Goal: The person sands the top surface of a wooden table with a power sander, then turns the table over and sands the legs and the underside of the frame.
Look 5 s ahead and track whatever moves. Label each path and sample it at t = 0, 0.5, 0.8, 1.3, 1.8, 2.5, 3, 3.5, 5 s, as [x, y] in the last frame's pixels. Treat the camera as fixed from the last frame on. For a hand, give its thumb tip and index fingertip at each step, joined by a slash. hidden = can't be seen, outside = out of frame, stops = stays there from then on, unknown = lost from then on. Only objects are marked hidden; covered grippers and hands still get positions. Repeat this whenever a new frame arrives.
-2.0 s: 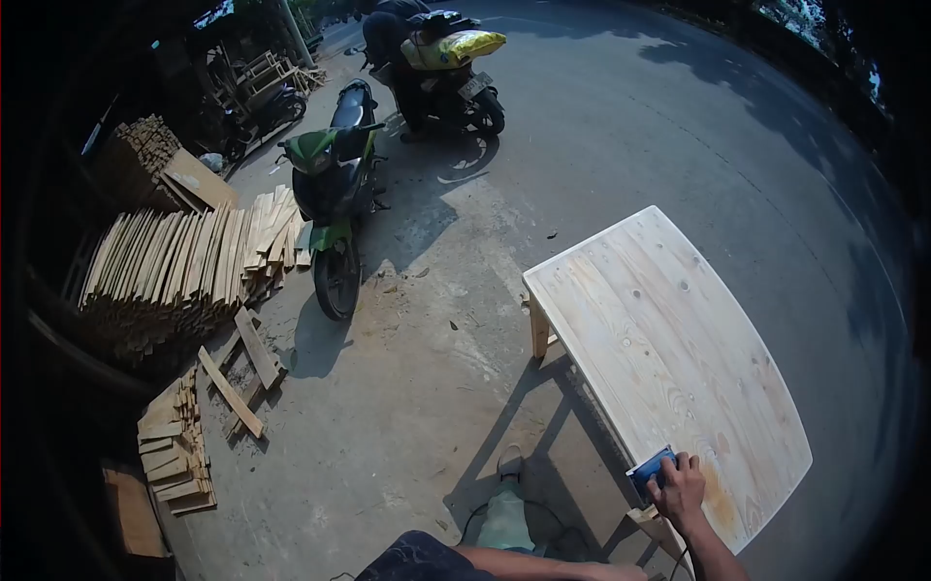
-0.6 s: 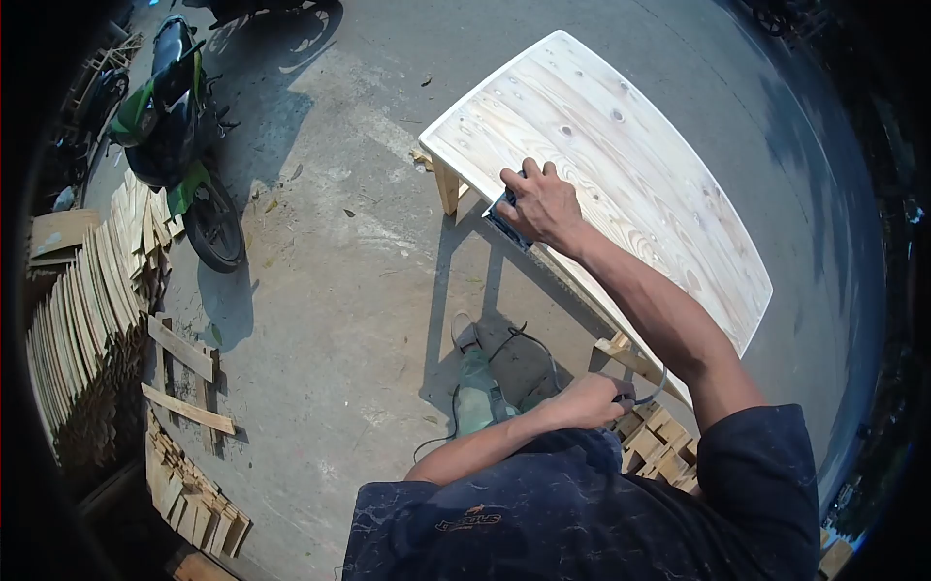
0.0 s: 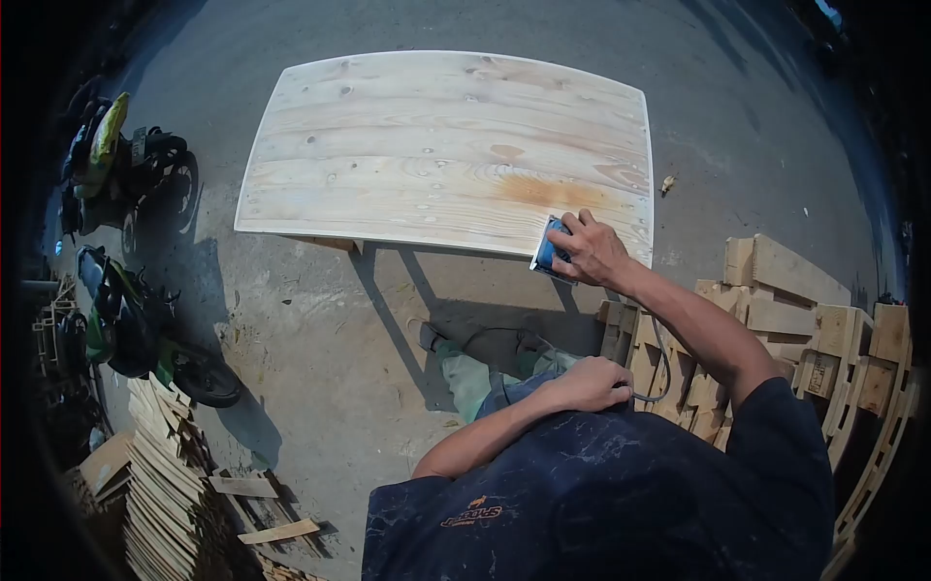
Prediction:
blue corded power sander: [553, 245] [677, 262] [681, 263] [655, 273] [570, 265] [354, 251] [267, 246] [222, 240] [271, 248]
left hand: [625, 390]/[622, 388] [645, 400]/[642, 396] [626, 384]/[622, 380] [616, 385]/[612, 383] [539, 395]/[539, 391] [397, 390]/[407, 387] [345, 375]/[357, 370] [311, 371]/[322, 364] [163, 262]/[166, 265]
right hand: [555, 265]/[556, 240] [685, 269]/[690, 251] [685, 286]/[692, 269] [653, 305]/[656, 291] [568, 297]/[562, 290] [362, 280]/[349, 277] [271, 276]/[261, 272] [220, 271]/[215, 266] [271, 257]/[286, 262]

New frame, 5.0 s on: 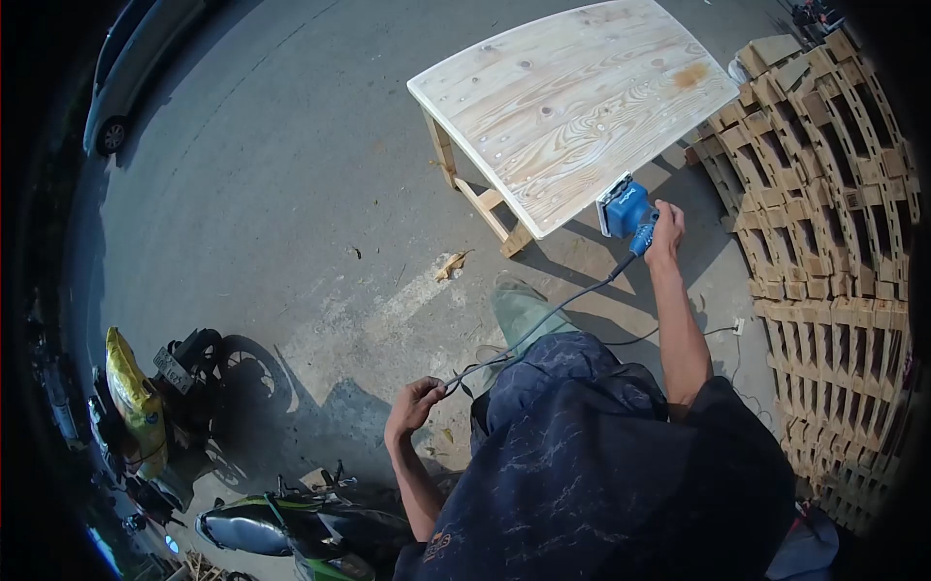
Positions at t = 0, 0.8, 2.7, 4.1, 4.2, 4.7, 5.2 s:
blue corded power sander: [627, 209] [562, 242] hidden [372, 55] [369, 52] [375, 57] [403, 53]
left hand: [444, 386]/[444, 389] [368, 268]/[368, 272] unknown
right hand: [660, 199]/[661, 200] [594, 244]/[599, 247] unknown

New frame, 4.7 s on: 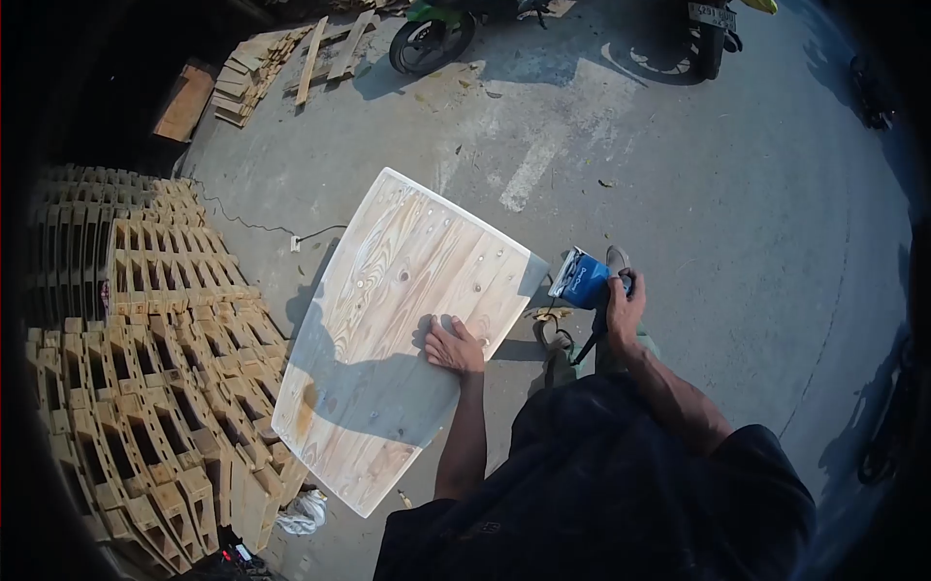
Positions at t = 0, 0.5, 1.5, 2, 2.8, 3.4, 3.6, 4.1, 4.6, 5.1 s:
blue corded power sander: [583, 279] [557, 300] [559, 280] [559, 260] [522, 232] [588, 290] [566, 276] [557, 263] [552, 254] [554, 283]
right hand: [614, 278]/[619, 276] [573, 307]/[584, 304] [575, 281]/[585, 279] [575, 255]/[585, 253] [518, 205]/[526, 199] [604, 278]/[613, 270] [584, 269]/[594, 260] [569, 244]/[577, 238] [558, 237]/[568, 231] [570, 293]/[581, 284]

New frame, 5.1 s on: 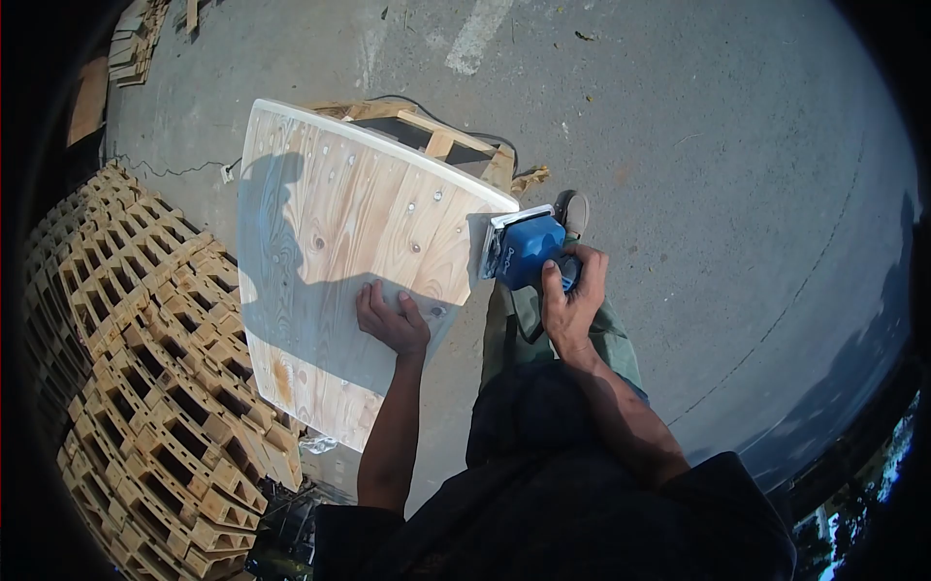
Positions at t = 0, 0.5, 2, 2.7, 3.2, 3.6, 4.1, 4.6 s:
blue corded power sander: [525, 248] [424, 172] [233, 113] [227, 106] [242, 111] [250, 110] [205, 146] [204, 130]
left hand: [402, 294]/[376, 283] [395, 289]/[367, 279] [285, 194]/[264, 208] [288, 192]/[271, 206] [285, 191]/[272, 208] stops
right hand: [550, 264]/[567, 248] [421, 152]/[431, 120] [222, 97]/[229, 80] [221, 90]/[225, 77] [238, 94]/[239, 81] [248, 91]/[245, 78] [196, 155]/[198, 148] [200, 127]/[198, 128]

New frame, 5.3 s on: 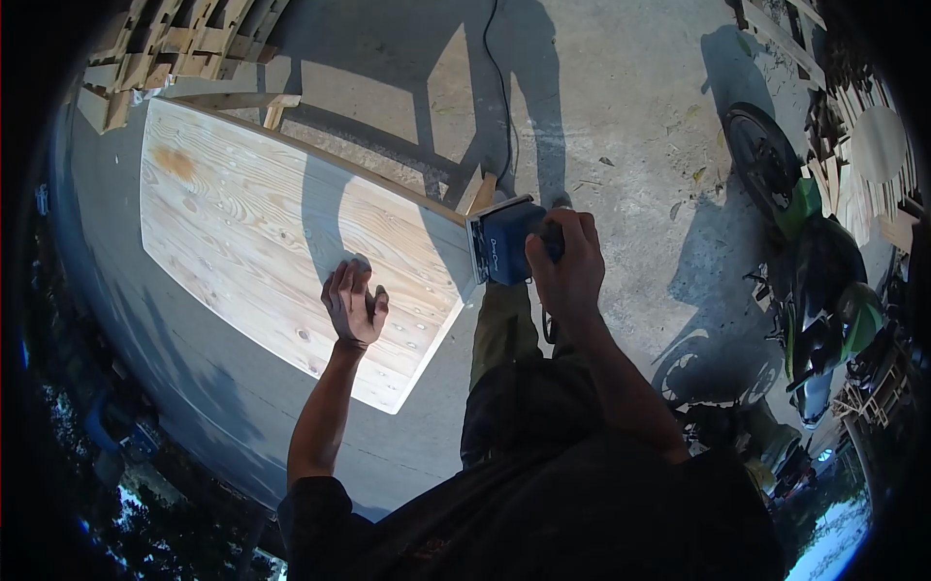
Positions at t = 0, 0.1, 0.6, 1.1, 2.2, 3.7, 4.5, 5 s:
blue corded power sander: [508, 241] [509, 262] [444, 197] [449, 230] [189, 106] [125, 208] [130, 242] [151, 282]
left hand: [383, 295]/[367, 269] [382, 294]/[366, 268] [378, 296]/[362, 270] [323, 271]/[291, 267] [293, 280]/[278, 296] [146, 206]/[146, 224] [151, 207]/[152, 225] [148, 212]/[153, 228]
right hand: [528, 251]/[548, 229] [523, 270]/[542, 248] [434, 162]/[443, 145] [456, 200]/[454, 172] [170, 94]/[178, 83] [119, 217]/[122, 217] [123, 250]/[125, 251] [151, 298]/[159, 300]

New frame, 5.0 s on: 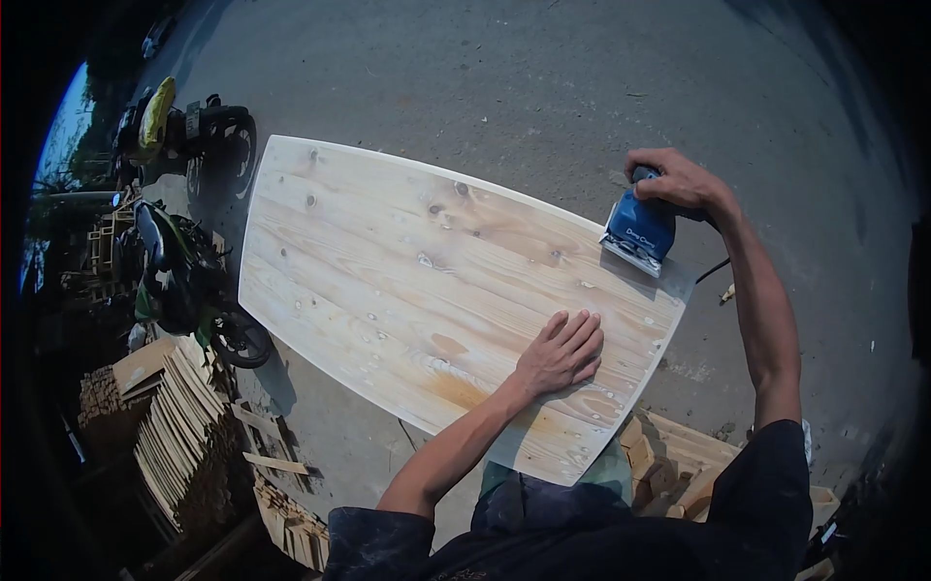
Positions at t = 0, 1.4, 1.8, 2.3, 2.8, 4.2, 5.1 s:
blue corded power sander: [640, 228] [796, 464] [702, 280] [573, 201] [345, 139] [279, 130] [473, 164]
left hand: [596, 360]/[597, 330] outside outside [412, 460]/[456, 462] [279, 263]/[311, 277] [272, 220]/[299, 213] [379, 351]/[416, 344]
right hand: [643, 196]/[640, 180] [831, 474]/[843, 455] [731, 256]/[736, 237] [578, 167]/[585, 159] [336, 113]/[351, 105] [267, 114]/[276, 106] [460, 134]/[469, 125]

